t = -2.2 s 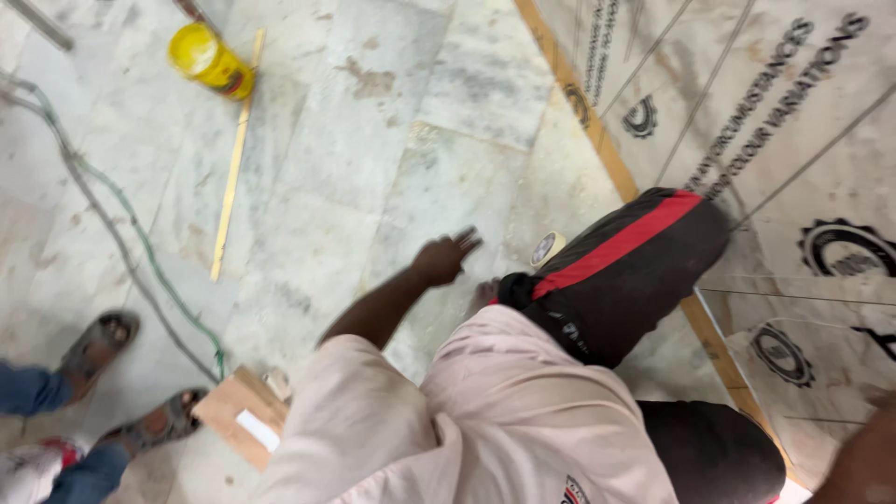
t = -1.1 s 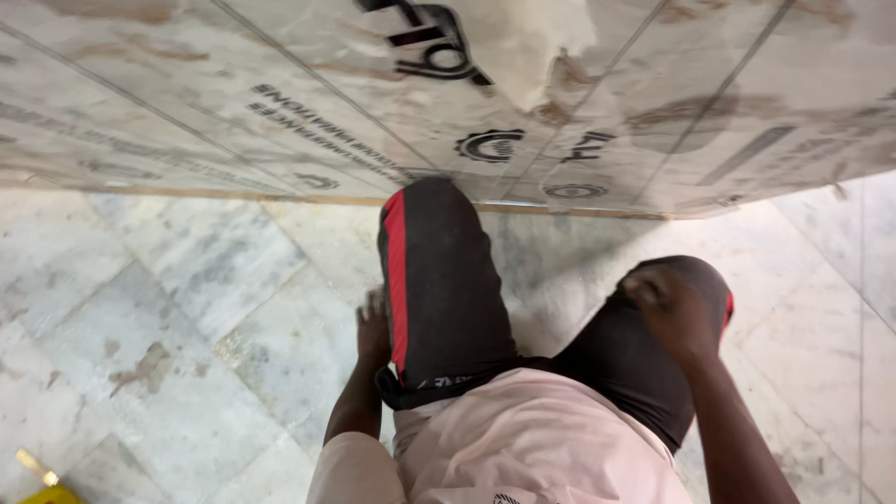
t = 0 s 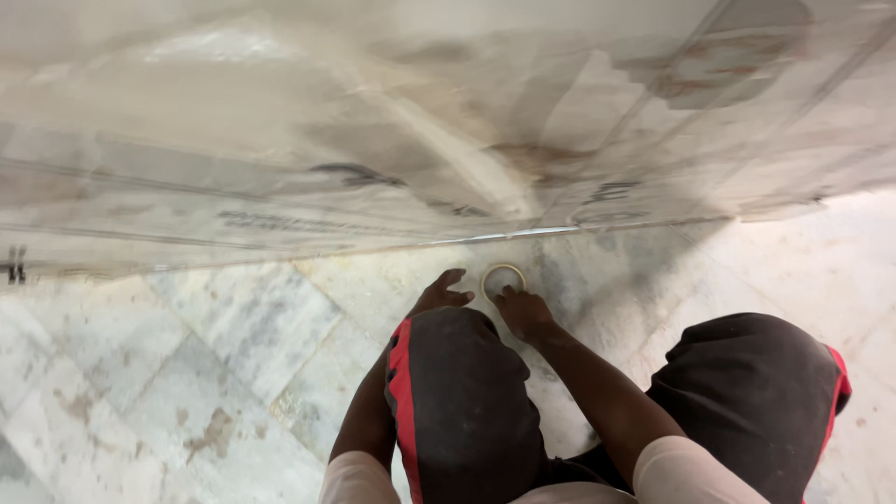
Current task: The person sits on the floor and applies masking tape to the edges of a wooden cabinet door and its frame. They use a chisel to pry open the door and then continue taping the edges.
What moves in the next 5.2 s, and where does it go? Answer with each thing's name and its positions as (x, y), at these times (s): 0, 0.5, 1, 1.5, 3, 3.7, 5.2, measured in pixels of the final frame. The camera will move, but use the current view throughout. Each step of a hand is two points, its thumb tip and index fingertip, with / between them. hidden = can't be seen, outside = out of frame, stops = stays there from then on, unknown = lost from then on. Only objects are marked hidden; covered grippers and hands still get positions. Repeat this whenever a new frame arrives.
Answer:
masking tape roll: (503, 283) (663, 293) outside outside (771, 241) stops
left hand: (473, 295)/(465, 276) (449, 279)/(446, 271) outside outside (779, 238)/(782, 219) (709, 282)/(725, 238) (766, 277)/(760, 258)
right hand: (512, 314)/(506, 301) (675, 306)/(671, 294) outside outside (761, 257)/(776, 241) (722, 237)/(736, 220) (797, 250)/(806, 246)

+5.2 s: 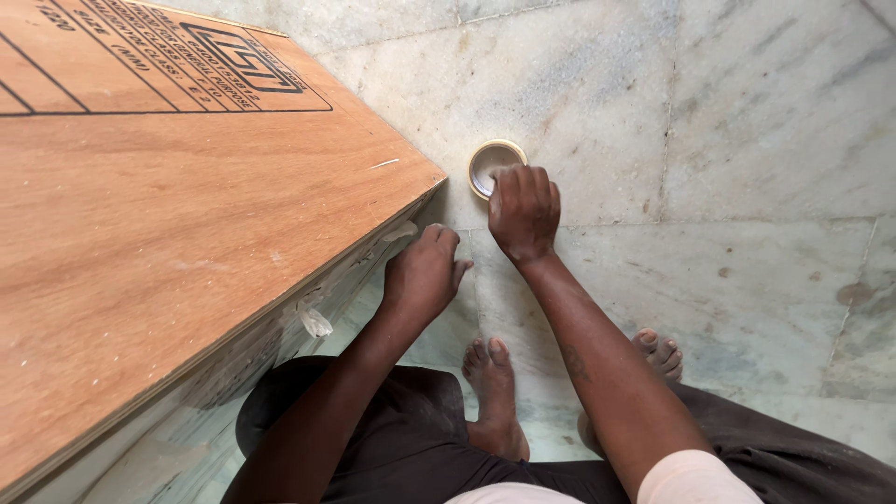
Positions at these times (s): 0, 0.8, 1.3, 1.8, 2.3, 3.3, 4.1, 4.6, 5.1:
masking tape roll: (496, 169) (501, 113) (493, 106) (503, 127) (509, 110) (513, 117) (521, 114) (495, 145) (465, 220)
left hand: (469, 263)/(452, 248) (505, 191)/(486, 136) (477, 150)/(461, 93) (466, 139)/(453, 100) (472, 135)/(466, 117) (478, 135)/(467, 120) (478, 132)/(473, 126) (462, 109)/(452, 112) (434, 151)/(436, 146)
right hand: (496, 186)/(499, 177) (544, 123)/(523, 108) (503, 153)/(499, 146) (500, 172)/(512, 122) (481, 158)/(504, 100) (483, 157)/(513, 107) (505, 154)/(521, 102) (478, 155)/(493, 128) (469, 186)/(462, 189)

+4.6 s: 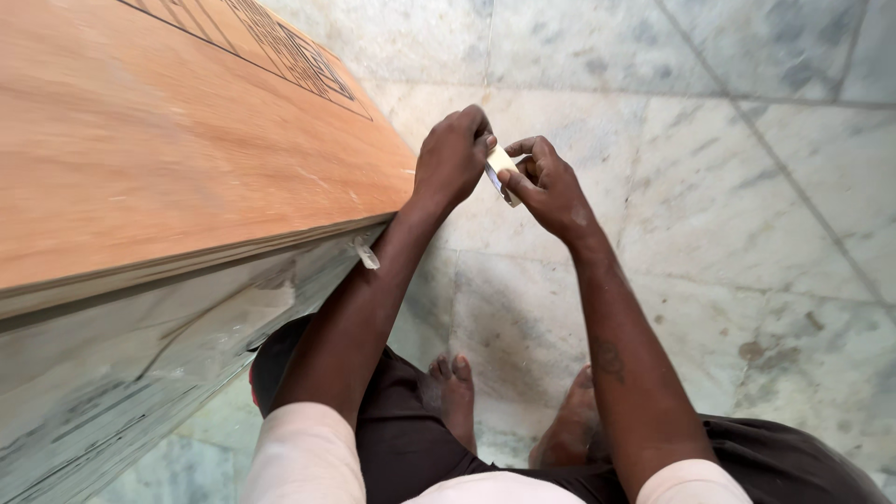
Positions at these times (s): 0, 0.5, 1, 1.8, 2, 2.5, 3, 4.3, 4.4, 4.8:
masking tape roll: (503, 174) (463, 238) (454, 237) (454, 231) (453, 233) (461, 236) (463, 241) stops
left hand: (490, 135)/(481, 136) (443, 174)/(445, 172) (435, 173)/(433, 169) (431, 170)/(428, 166) (430, 169)/(428, 157) (433, 181)/(426, 158) (442, 250)/(428, 218) (410, 233)/(413, 232) stops
right hand: (498, 169)/(510, 154) (471, 206)/(462, 210) (460, 204)/(452, 209) (458, 199)/(452, 208) (459, 201)/(450, 210) (463, 201)/(455, 212) (461, 211)/(453, 219) stops

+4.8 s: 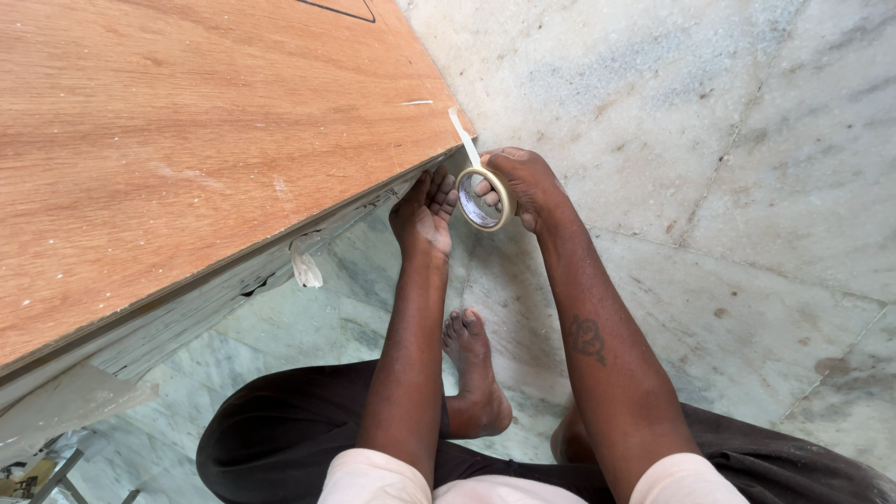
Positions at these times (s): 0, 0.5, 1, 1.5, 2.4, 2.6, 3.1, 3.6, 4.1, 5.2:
masking tape roll: (483, 199) (481, 200) (492, 196) (477, 210) (449, 217) (456, 211) (453, 222) (482, 234) (503, 233) (441, 240)
left hand: (422, 174)/(429, 170) (425, 169)/(429, 170) (427, 170)/(417, 163) (425, 169)/(422, 163) (425, 179)/(410, 168) stops
right hand: (489, 160)/(478, 162) (486, 162)/(474, 165) (497, 152)/(489, 161) (483, 166)/(474, 175) (452, 166)/(450, 181) (461, 171)/(457, 177) (464, 184)/(491, 162) (466, 188)/(473, 126) (468, 200)/(465, 119) (444, 200)/(464, 157)

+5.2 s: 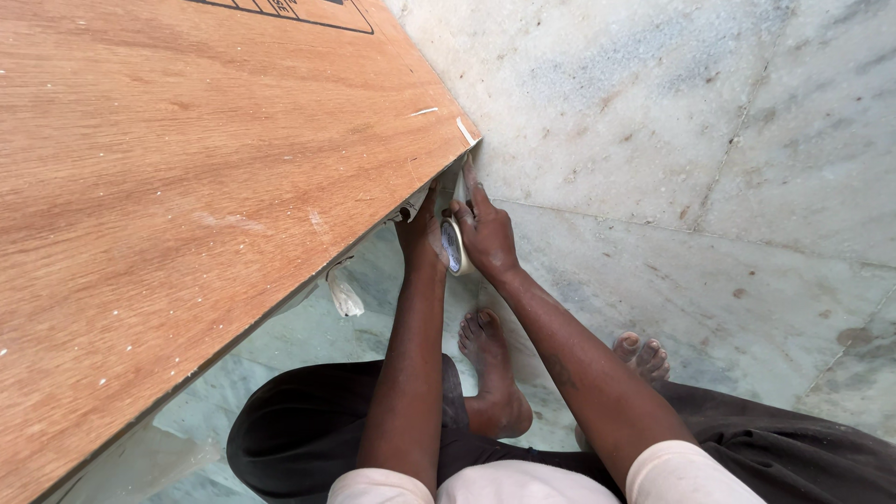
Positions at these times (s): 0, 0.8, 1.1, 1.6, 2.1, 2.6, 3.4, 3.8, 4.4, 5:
masking tape roll: (454, 246) hidden hidden hidden (424, 260) (443, 220) (430, 252) (424, 268) (461, 259) (497, 231)
left hand: (434, 187)/(413, 176) (474, 232)/(461, 208) (495, 161)/(480, 160) (480, 135)/(473, 136) (467, 138)/(461, 125) (468, 145)/(461, 114) (469, 143)/(464, 115) (461, 143)/(464, 110) (492, 208)/(491, 172) (498, 190)/(490, 172)
right hand: (453, 206)/(470, 161) (433, 220)/(432, 198) (423, 229)/(433, 200) (424, 227)/(425, 209) (431, 216)/(423, 212) (442, 185)/(433, 185) (416, 177)/(409, 185) (414, 231)/(417, 237) (456, 216)/(461, 194) (496, 216)/(500, 176)

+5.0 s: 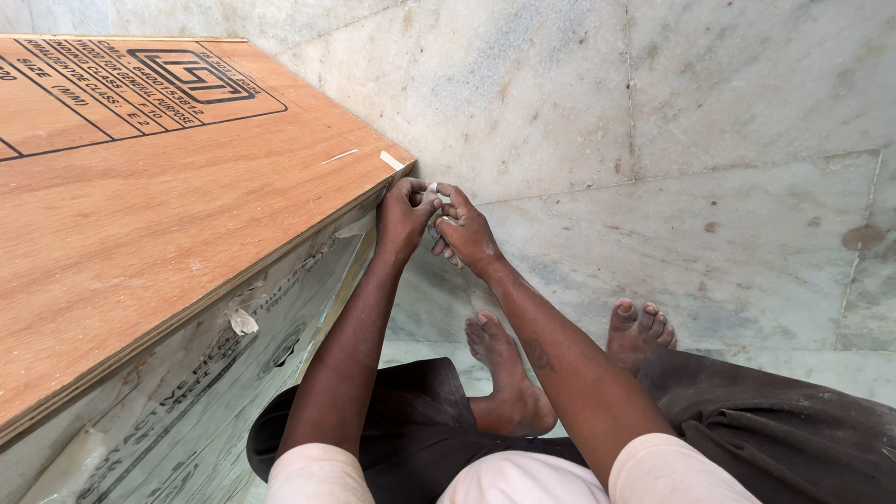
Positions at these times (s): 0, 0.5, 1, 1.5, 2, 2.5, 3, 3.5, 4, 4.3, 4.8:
masking tape roll: (445, 235) (441, 200) (443, 202) (436, 193) (437, 199) (438, 202) (444, 218) (446, 210) (434, 201) (434, 208) (432, 215)
left hand: (439, 199)/(430, 185) (420, 133)/(422, 137) (447, 131)/(400, 148) (390, 133)/(393, 132) (388, 130)/(390, 128) (390, 129)/(388, 125) (415, 159)/(381, 124) (400, 146)/(396, 135) (382, 126)/(381, 127) (404, 149)/(379, 115) (399, 142)/(387, 123)
right hand: (438, 222)/(433, 186) (437, 182)/(454, 167) (433, 167)/(434, 166) (421, 177)/(423, 162) (428, 175)/(425, 167) (429, 175)/(425, 168) (435, 188)/(430, 182) (440, 184)/(436, 175) (428, 177)/(422, 166) (429, 185)/(421, 175) (429, 192)/(423, 177)

